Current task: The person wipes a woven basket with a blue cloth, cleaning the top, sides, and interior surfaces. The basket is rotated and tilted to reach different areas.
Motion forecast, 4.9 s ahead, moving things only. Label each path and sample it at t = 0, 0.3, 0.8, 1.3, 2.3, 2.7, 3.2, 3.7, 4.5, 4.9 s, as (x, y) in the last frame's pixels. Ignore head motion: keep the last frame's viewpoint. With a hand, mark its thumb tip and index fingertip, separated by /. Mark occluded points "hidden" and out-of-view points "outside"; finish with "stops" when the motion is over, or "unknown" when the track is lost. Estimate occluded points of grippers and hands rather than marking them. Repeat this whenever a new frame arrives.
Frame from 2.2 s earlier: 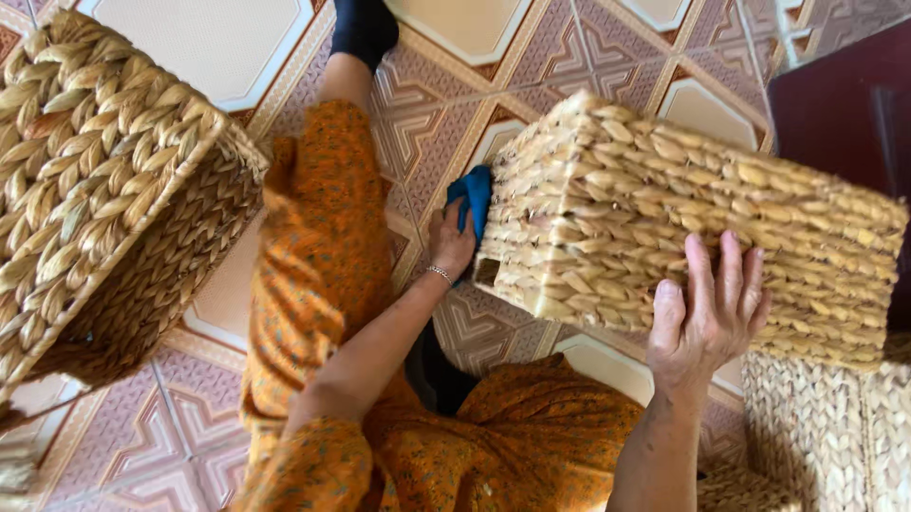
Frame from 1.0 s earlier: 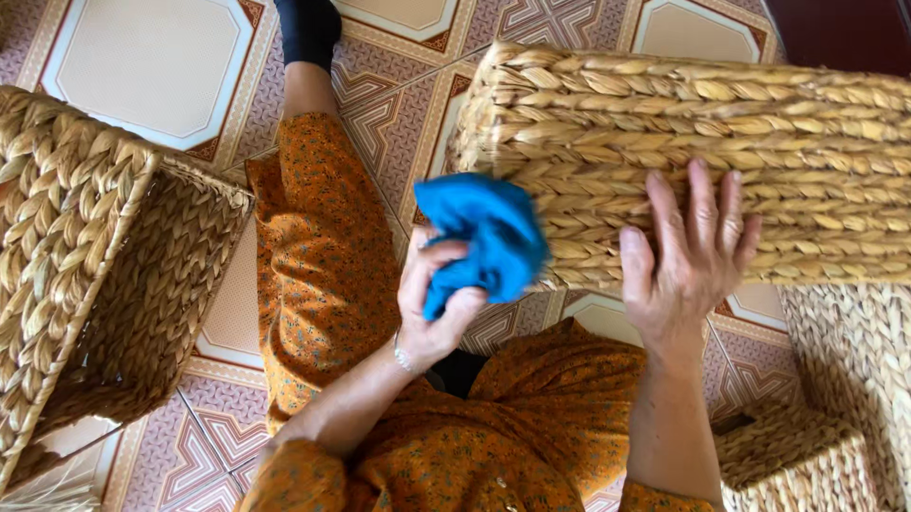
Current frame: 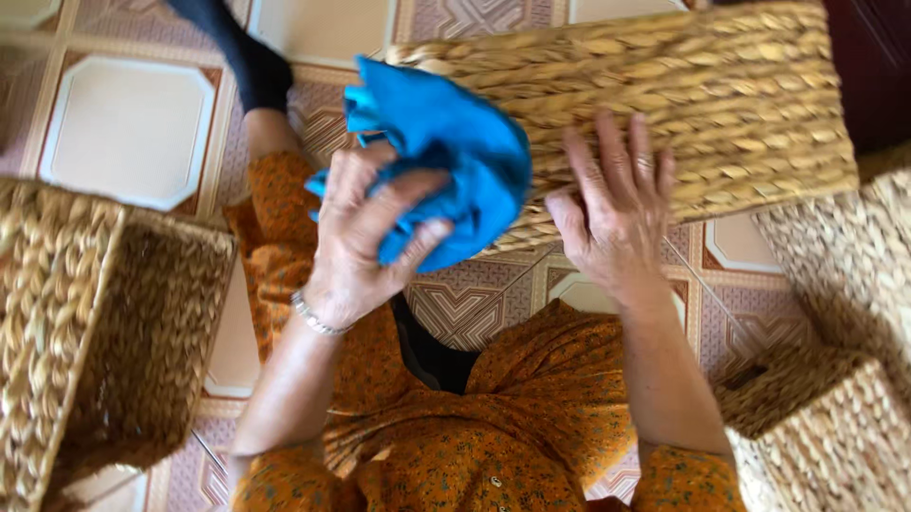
woven rectangular basket: (626, 128) (622, 131) (616, 128) (619, 140) (636, 149) (606, 145) (624, 119) (574, 106) (583, 97) (568, 99)
blue cloth: (434, 159) (481, 179) (559, 165) (503, 199) (665, 141) (754, 131) (594, 164) (742, 67) (695, 203) (812, 77)
left hand: (438, 232)/(425, 189) (468, 267)/(498, 219) (577, 230)/(648, 220) (490, 258)/(568, 241) (499, 280)/(516, 167) (444, 216)/(491, 148) (458, 203)/(480, 109) (425, 140)/(459, 58) (437, 95)/(460, 6) (439, 103)/(464, 13)
right hand: (567, 188)/(579, 138) (696, 177)/(718, 133) (725, 177)/(716, 135) (709, 186)/(713, 146) (565, 258)/(615, 202) (740, 191)/(767, 168) (508, 228)/(533, 203) (757, 117)/(798, 70) (724, 204)/(736, 204) (836, 47)/(842, 64)

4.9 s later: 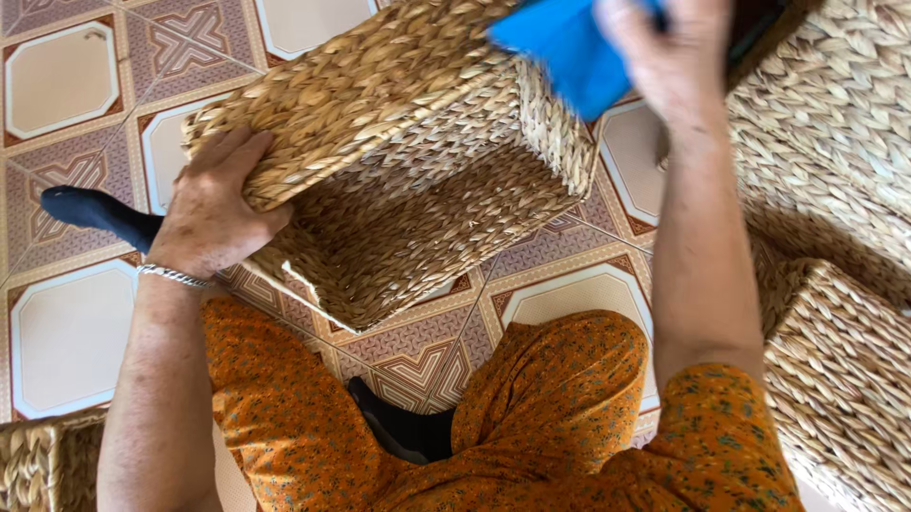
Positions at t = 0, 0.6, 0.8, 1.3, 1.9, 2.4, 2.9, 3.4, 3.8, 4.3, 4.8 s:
woven rectangular basket: (399, 156) (407, 150) (398, 156) (404, 156) (394, 161) (420, 160) (403, 172) (407, 165) (414, 158) (418, 154) (405, 144)
blue cloth: (576, 46) (327, 147) (382, 99) (396, 98) (493, 57) (349, 165) (467, 100) (449, 89) (334, 136) (404, 95) (638, 22)
left hand: (287, 215)/(266, 139) (281, 237)/(198, 117) (274, 233)/(199, 98) (292, 233)/(195, 101) (299, 258)/(215, 134) (319, 259)/(194, 143) (301, 268)/(240, 150) (308, 264)/(251, 156) (308, 257)/(204, 152) (291, 234)/(190, 124) (294, 230)/(219, 117)
right hand: (574, 16)/(596, 23) (283, 229)/(281, 192) (409, 139)/(403, 98) (330, 199)/(319, 144) (506, 127)/(512, 61) (316, 245)/(273, 217) (525, 132)/(491, 93) (474, 53)/outside (326, 194)/(325, 182) (486, 116)/(459, 88) outside

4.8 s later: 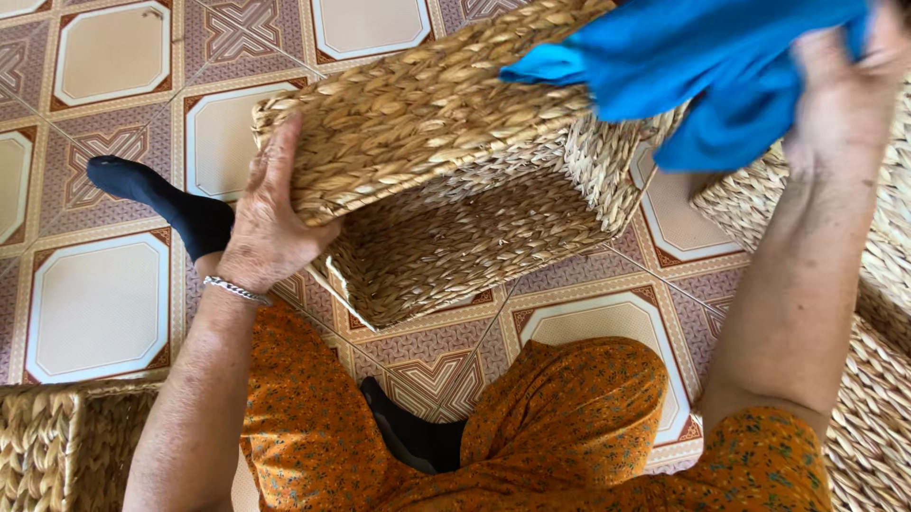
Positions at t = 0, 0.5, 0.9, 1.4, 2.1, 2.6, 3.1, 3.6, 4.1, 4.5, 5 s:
woven rectangular basket: (463, 156) (465, 161) (481, 157) (451, 167) (470, 168) (453, 165) (458, 182) (500, 208) (496, 214) (486, 220) (491, 212)
blue cloth: (712, 71) (545, 83) (335, 160) (541, 80) (377, 150) (660, 121) (511, 217) (451, 310) (551, 279) (534, 285) (512, 292)
left hand: (338, 225)/(290, 106) (337, 226)/(302, 114) (355, 230)/(271, 113) (330, 216)/(297, 100) (307, 218)/(280, 97) (321, 214)/(290, 96) (330, 181)/(323, 143) (360, 297)/(357, 227) (379, 313)/(368, 245) (377, 311)/(355, 247) (384, 317)/(364, 247)
right hand: (790, 39)/(804, 10) (536, 110)/(545, 52) (336, 242)/(329, 192) (633, 106)/(627, 70) (459, 143)/(434, 136) (690, 122)/(693, 84) (490, 252)/(500, 217) (450, 269)/(449, 259) (469, 253)/(469, 239) (437, 283)/(434, 267) (445, 272)/(442, 253)

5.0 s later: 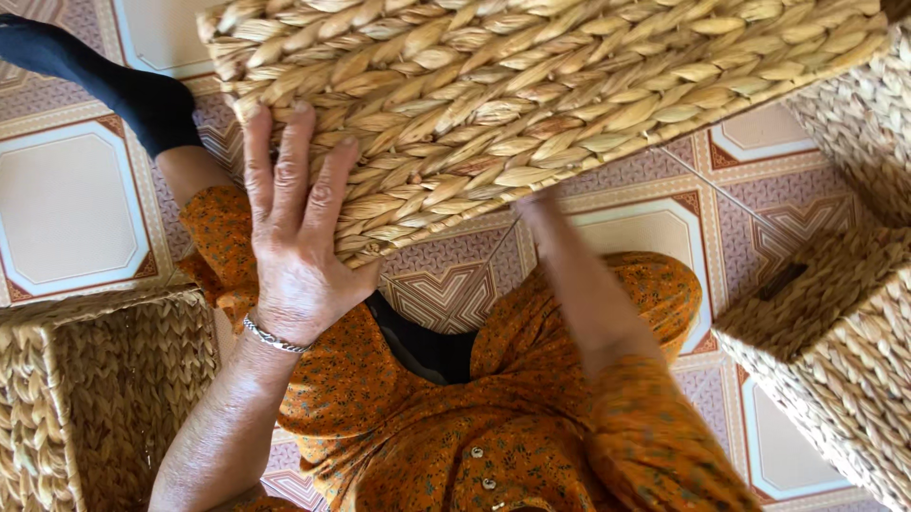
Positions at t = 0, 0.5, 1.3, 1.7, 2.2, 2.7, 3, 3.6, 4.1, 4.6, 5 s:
woven rectangular basket: (527, 97) (526, 97) (519, 87) (532, 77) (518, 49) (490, 8) outside (424, 34) (429, 31) (421, 35) (429, 42)
blue cloth: (533, 196) (507, 204) hidden hidden (425, 147) (530, 129) (536, 110) (650, 74) (391, 175) (669, 29) (397, 191)
left hand: (385, 236)/(352, 148) (385, 225)/(347, 142) (383, 227)/(353, 141) (361, 199)/(349, 104) (303, 40)/outside outside (433, 176)/(401, 127) (419, 198)/(396, 177) (391, 204)/(367, 207) (411, 201)/(371, 210) (391, 208)/(370, 192)
right hand: (454, 170)/(450, 147) (442, 182)/(433, 156) (396, 221)/(378, 193) (558, 146)/(557, 109) (413, 199)/(407, 182) (542, 144)/(555, 112) (558, 127)/(570, 88) (657, 98)/(695, 48) (401, 206)/(394, 187) (653, 61)/(681, 12) (407, 220)/(389, 194)

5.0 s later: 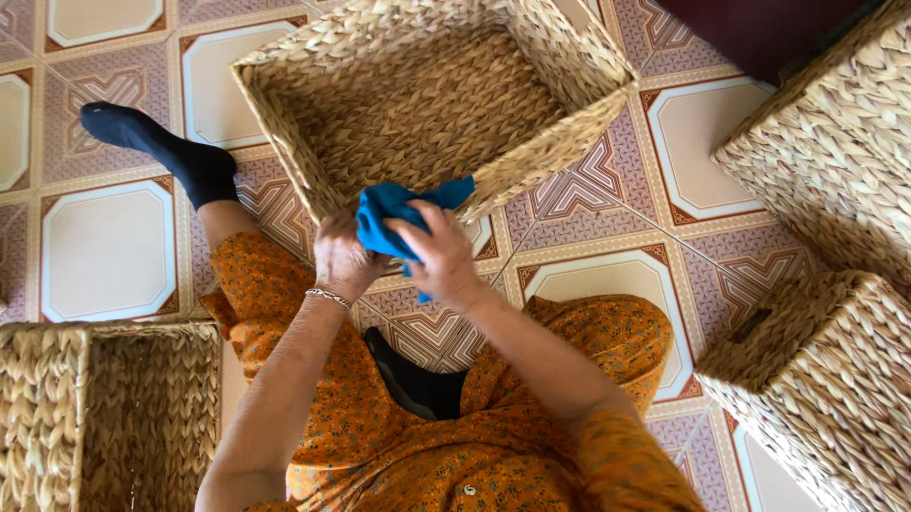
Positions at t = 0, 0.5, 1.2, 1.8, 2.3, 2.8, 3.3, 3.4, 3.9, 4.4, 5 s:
woven rectangular basket: (430, 111) (405, 109) (414, 101) (430, 106) (417, 112) (408, 109) (425, 92) (426, 91) (424, 101) (420, 99) (435, 151)
blue cloth: (399, 220) (588, 116) (459, 152) (427, 194) (564, 144) (503, 136) (477, 151) (544, 129) (417, 182) (598, 99) (598, 91)
left hand: (394, 242)/(377, 227) (372, 253)/(307, 192) (374, 252)/(291, 189) (374, 251)/(311, 184) (399, 213)/(401, 195) (402, 204)/(397, 207) (407, 220)/(389, 196) (403, 221)/(384, 206) (387, 225)/(376, 221) (392, 222)/(369, 230) (326, 160)/(303, 198)
right hand: (406, 246)/(392, 221) (571, 125)/(592, 90) (491, 156)/(506, 128) (436, 206)/(435, 183) (580, 150)/(591, 126) (482, 170)/(497, 134) (497, 177)/(487, 145) (547, 145)/(559, 112) (423, 223)/(407, 199) (570, 138)/(604, 96) (589, 145)/(639, 88)

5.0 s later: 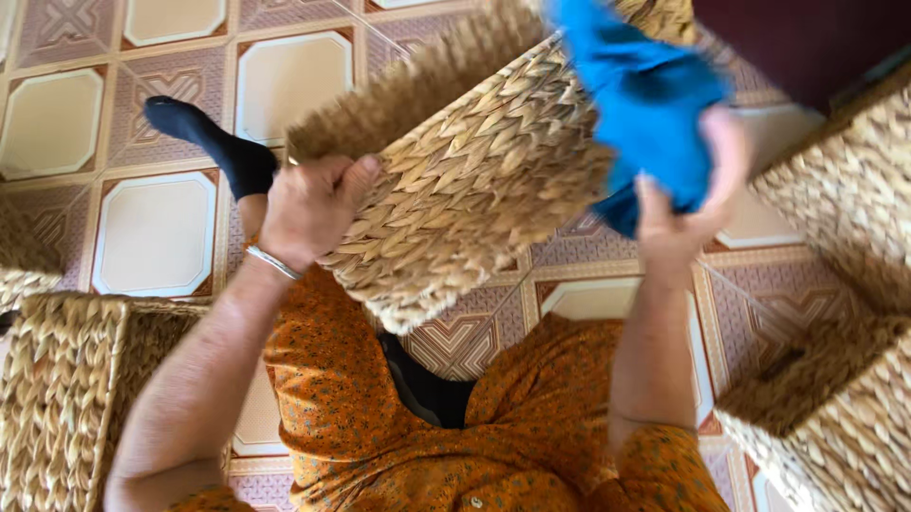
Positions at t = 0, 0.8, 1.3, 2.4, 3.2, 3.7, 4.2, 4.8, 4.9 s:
woven rectangular basket: (477, 164) (472, 117) (467, 103) (476, 99) (476, 96) (467, 100) (479, 98) (458, 92) (464, 91)
blue cloth: (648, 114) (385, 127) outside (315, 220) (435, 88) outside (320, 192) outside outside
left hand: (372, 164)/(346, 200) (328, 79)/(312, 106) (336, 67)/(322, 90) (329, 51)/(315, 84) (324, 51)/(319, 82) (328, 74)/(333, 87) (302, 76)/(299, 57) (278, 65)/(295, 104) (280, 65)/(294, 107)
right hand: (634, 167)/(691, 113) (403, 183)/(390, 164) (491, 77)/(507, 54) (347, 240)/(334, 227) (415, 154)/(430, 139) (613, 16)/outside (364, 237)/(345, 223) (584, 0)/outside (476, 72)/(477, 32)

